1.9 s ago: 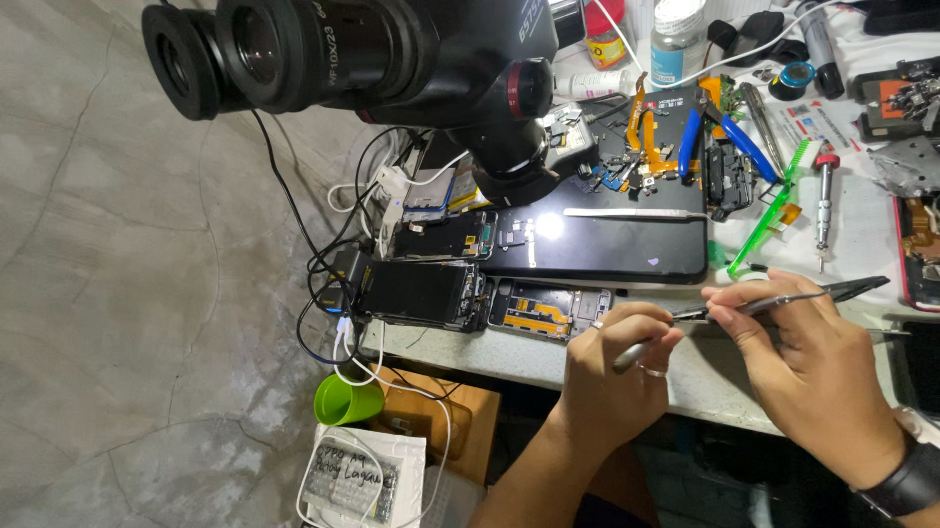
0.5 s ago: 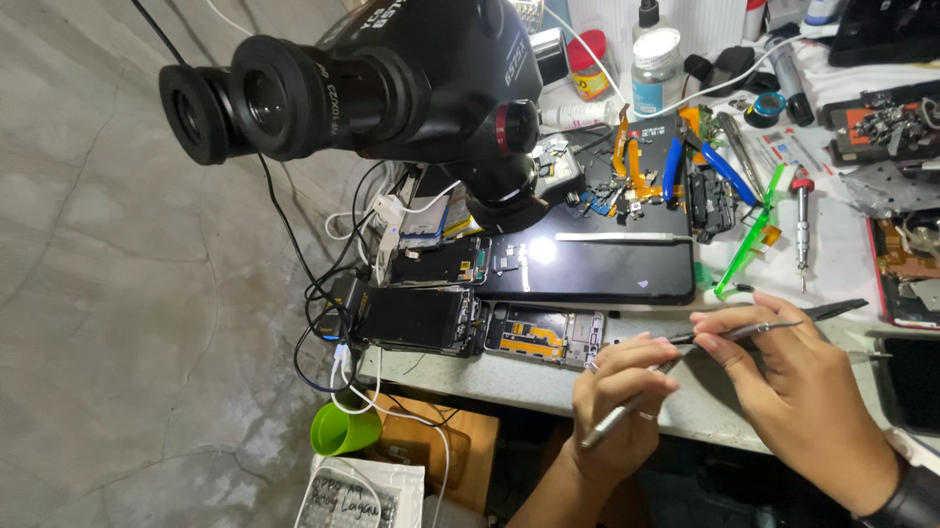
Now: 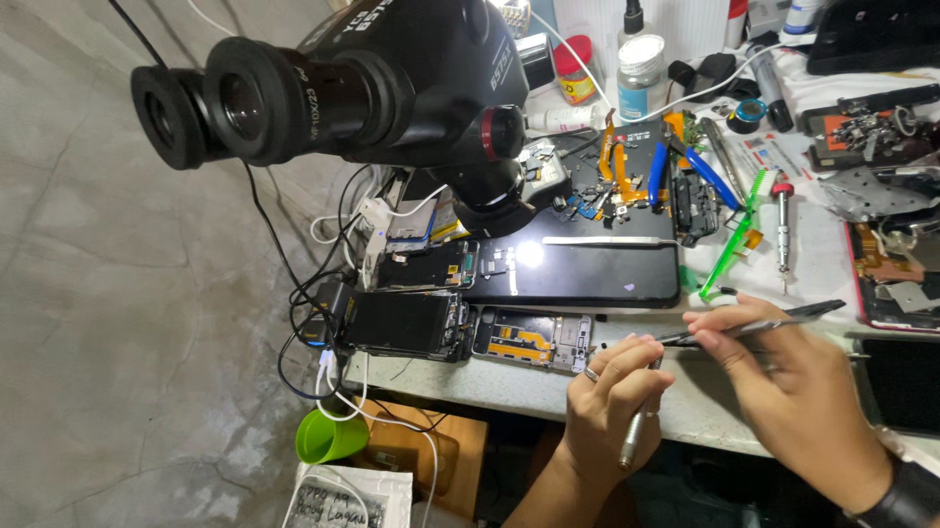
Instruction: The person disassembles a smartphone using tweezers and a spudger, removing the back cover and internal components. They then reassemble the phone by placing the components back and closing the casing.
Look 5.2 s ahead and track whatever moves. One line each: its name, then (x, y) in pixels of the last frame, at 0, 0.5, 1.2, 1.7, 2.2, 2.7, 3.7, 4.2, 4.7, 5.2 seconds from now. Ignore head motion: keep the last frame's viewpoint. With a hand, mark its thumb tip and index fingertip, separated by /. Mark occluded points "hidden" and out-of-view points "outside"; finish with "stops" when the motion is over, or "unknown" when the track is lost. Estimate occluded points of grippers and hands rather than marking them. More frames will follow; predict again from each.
black smartphone (screen and frame with orange flex cable): (749, 326) (754, 321) (748, 320) (754, 318) (729, 330) (739, 326) (741, 322) (758, 317) (753, 318) (743, 319)
thin brush with grey metal handle: (637, 425) (644, 417) (645, 419) (612, 390) (597, 369) (581, 365) (627, 258) (629, 230) stops
flat silver metal spudger: (742, 329) (884, 202) (817, 235) stops
left hand: (662, 372)/(657, 369) (671, 365)/(664, 363) (674, 363)/(666, 361) (658, 358)/(644, 353) (646, 354)/(628, 346) (626, 347)/(605, 340) (603, 275)/(608, 259) (594, 243)/(612, 234) (603, 235)/(611, 220) (667, 320)/(676, 312)
right hand: (711, 340)/(705, 321) (846, 218)/(836, 204) (788, 317)/(793, 292) (738, 396)/(725, 339) (751, 364)/(738, 334) (772, 362)/(745, 335) (775, 380)/(739, 332) (769, 383)/(744, 331) (769, 383)/(743, 332) (761, 378)/(738, 329)

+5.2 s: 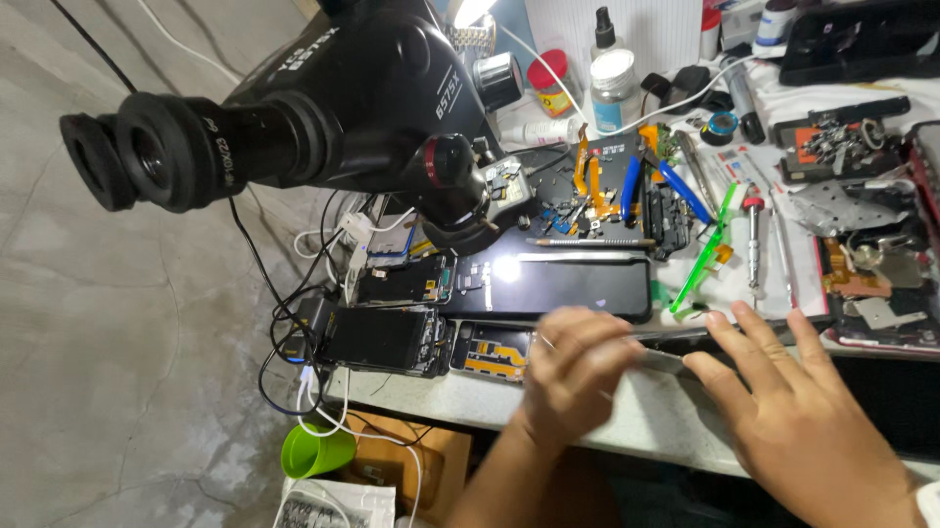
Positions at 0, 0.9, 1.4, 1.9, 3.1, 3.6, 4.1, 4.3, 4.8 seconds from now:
black smartphone (screen and frame with orange flex cable): (705, 340) (723, 357) (764, 385) (762, 387) (727, 374) (712, 366) (637, 311) (630, 312) (621, 301)
left hand: (624, 342)/(629, 336) (626, 336)/(628, 317) (699, 434)/(695, 349) (699, 446)/(683, 337) (643, 409)/(635, 311) (633, 399)/(630, 304) (604, 355)/(652, 325) (603, 355)/(652, 328) (568, 324)/(645, 327)
right hand: (723, 400)/(699, 350) (791, 333)/(789, 324) (840, 354)/(825, 346) (847, 347)/(833, 352) (839, 336)/(830, 349) (861, 322)/(824, 334) (718, 340)/(686, 289) (688, 335)/(662, 299) (684, 353)/(661, 333)

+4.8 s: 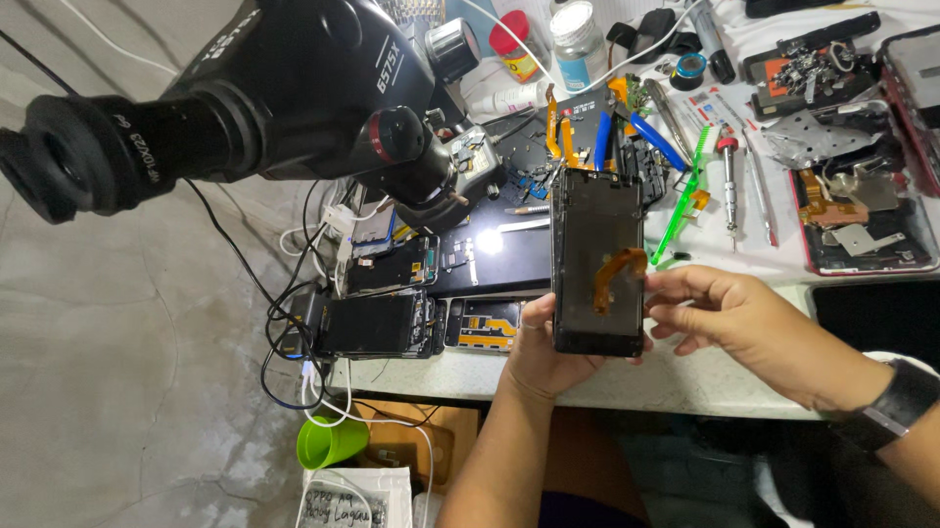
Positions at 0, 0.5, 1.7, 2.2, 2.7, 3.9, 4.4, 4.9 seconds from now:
black smartphone (screen and frame with orange flex cable): (599, 264) (632, 275) (628, 300) (632, 333) (631, 338) (615, 347) (612, 349) (645, 362)
left hand: (547, 292)/(625, 287) (572, 298)/(641, 305) (569, 302)/(638, 289) (570, 327)/(646, 289) (570, 332)/(646, 297) (552, 352)/(626, 296) (551, 357)/(625, 296) (568, 375)/(649, 343)
right hand: (665, 308)/(643, 292) (694, 278)/(683, 243) (727, 383)/(720, 359) (737, 458)/(740, 464) (727, 468)/(729, 476) (759, 446)/(752, 442) (747, 450)/(744, 450) (749, 462)/(733, 449)

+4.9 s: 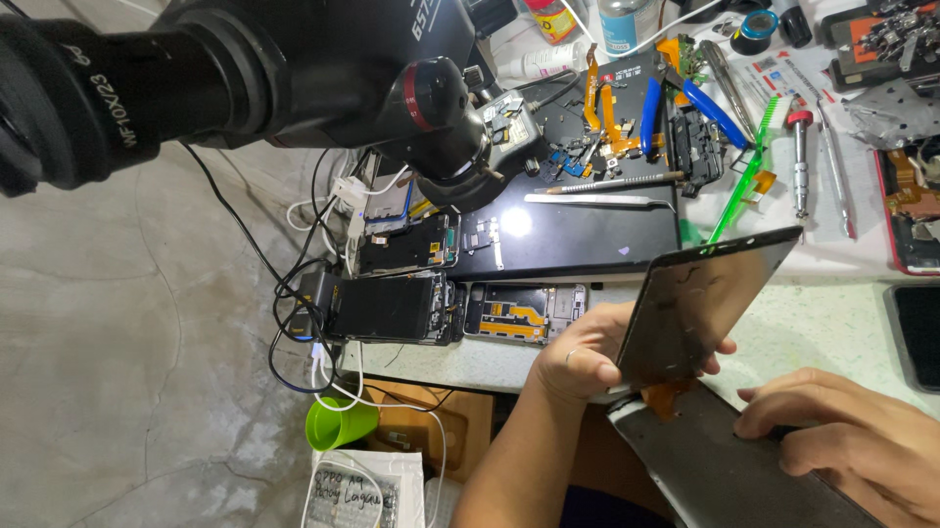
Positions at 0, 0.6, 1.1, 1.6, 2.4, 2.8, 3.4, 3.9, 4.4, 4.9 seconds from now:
black smartphone (screen and frame with orange flex cable): (690, 359) (746, 306) (699, 295) (657, 294) (719, 317) (750, 343) (759, 327) (724, 306) (753, 341) (745, 394)
left hand: (604, 372)/(693, 337) (635, 347)/(698, 322) (622, 299)/(678, 291) (607, 297)/(679, 275) (667, 367)/(699, 285) (680, 391)/(704, 293) (693, 398)/(698, 303) (675, 361)/(704, 301) (644, 281)/(697, 298) (648, 270)/(713, 302)
right hand: (809, 477)/(789, 460) (790, 348)/(792, 308) (752, 310)/(823, 220) (742, 318)/(736, 311) (718, 380)/(801, 247) (727, 393)/(757, 294) (780, 379)/(824, 400) (720, 326)/(771, 256) (792, 359)/(726, 241) (791, 391)/(728, 280)

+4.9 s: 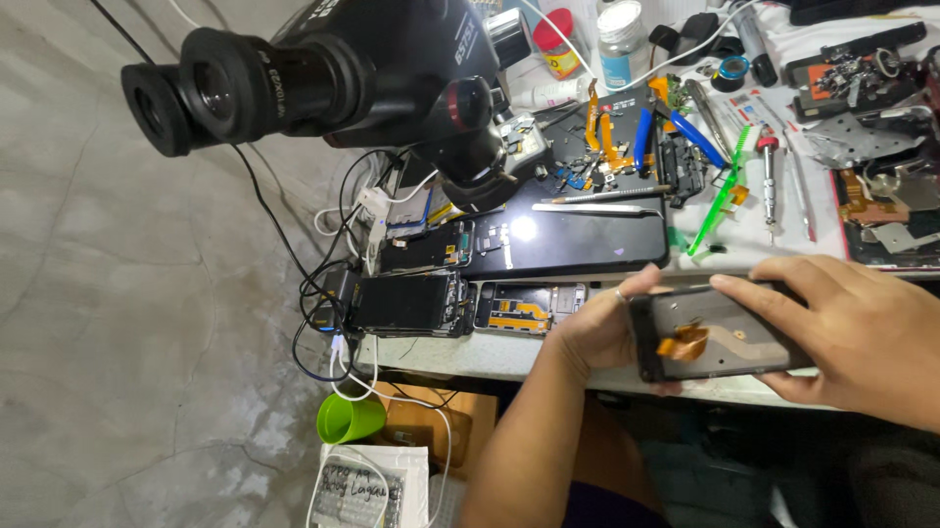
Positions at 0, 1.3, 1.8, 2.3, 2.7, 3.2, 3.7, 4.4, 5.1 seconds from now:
black smartphone (screen and frame with orange flex cable): (720, 330) (686, 317) (686, 317) (686, 317) (686, 317) (675, 298) (680, 295) (686, 296) (700, 289)
silver precision screwdriver with red cap: (768, 185) (768, 185) (771, 174) (692, 254) (624, 277) (578, 286) (562, 283) (585, 289) (649, 260)
left hand: (646, 269)/(702, 299) (592, 293)/(612, 306) (612, 293)/(624, 313) (656, 298)/(629, 272) (577, 285)/(573, 274) (540, 292)/(540, 276) (561, 304)/(532, 279) (606, 306)/(583, 285) (643, 280)/(664, 247)
right hand: (770, 374)/(713, 275) (812, 237)/(832, 230) (779, 234)/(769, 230) (761, 264)/(767, 241) (667, 304)/(658, 259) (650, 369)/(652, 331) (657, 373)/(663, 339) (662, 379)/(660, 344) (653, 369)/(660, 332)

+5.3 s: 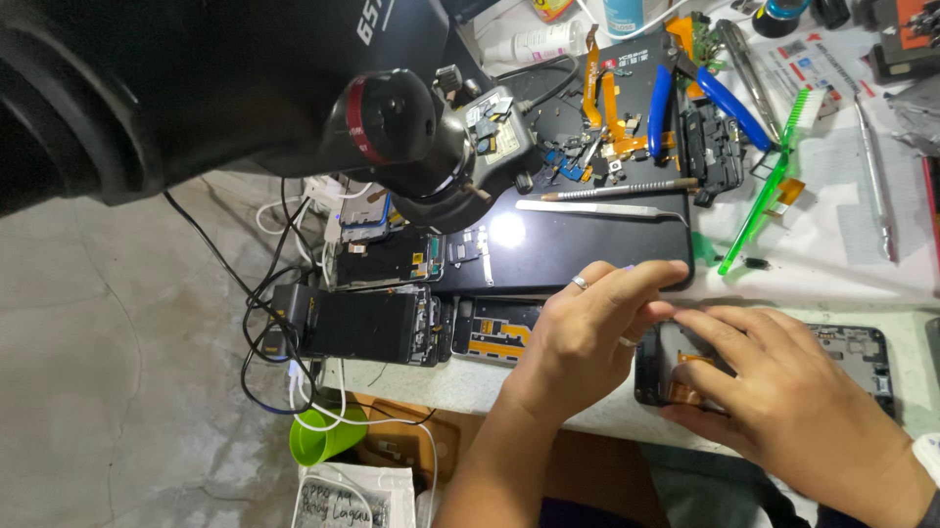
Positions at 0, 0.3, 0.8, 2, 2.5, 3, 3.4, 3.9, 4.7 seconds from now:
black smartphone (screen and frame with orange flex cable): (764, 370) (766, 367) (751, 359) (774, 382) (762, 371) (758, 369) (759, 370) (797, 379) (782, 382)
silver precision screwdriver with red cap: (658, 298) (653, 304) (624, 297) (651, 298) (610, 310) (631, 311) (627, 309) (621, 307) (639, 317)
left hand: (665, 302)/(677, 267) (656, 304)/(673, 272) (629, 298)/(628, 272) (668, 307)/(664, 269) (646, 314)/(596, 290) (665, 314)/(624, 294) (659, 310)/(620, 280) (652, 313)/(604, 281) (655, 318)/(624, 298)
right hand: (676, 417)/(688, 372) (678, 416)/(688, 368) (673, 414)/(680, 366) (678, 418)/(682, 363) (680, 417)/(690, 372) (678, 417)/(682, 361) (678, 419)/(679, 354) (678, 417)/(694, 372) (677, 422)/(690, 382)

